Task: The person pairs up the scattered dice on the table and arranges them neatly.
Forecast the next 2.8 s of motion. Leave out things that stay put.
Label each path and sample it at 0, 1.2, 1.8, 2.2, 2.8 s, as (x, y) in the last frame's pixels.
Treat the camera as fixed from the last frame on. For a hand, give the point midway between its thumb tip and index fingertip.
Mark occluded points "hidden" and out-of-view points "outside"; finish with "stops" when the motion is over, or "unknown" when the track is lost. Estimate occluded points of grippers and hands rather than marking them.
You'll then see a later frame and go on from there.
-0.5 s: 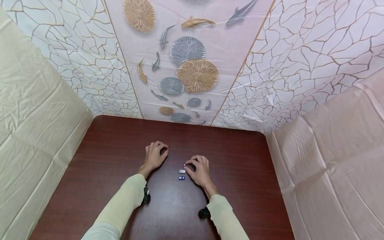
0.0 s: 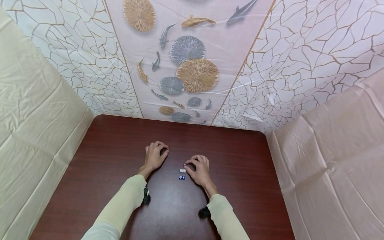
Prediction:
small dark red die: (168, 149) (180, 164) stops
left hand: (173, 149) (184, 164) stops

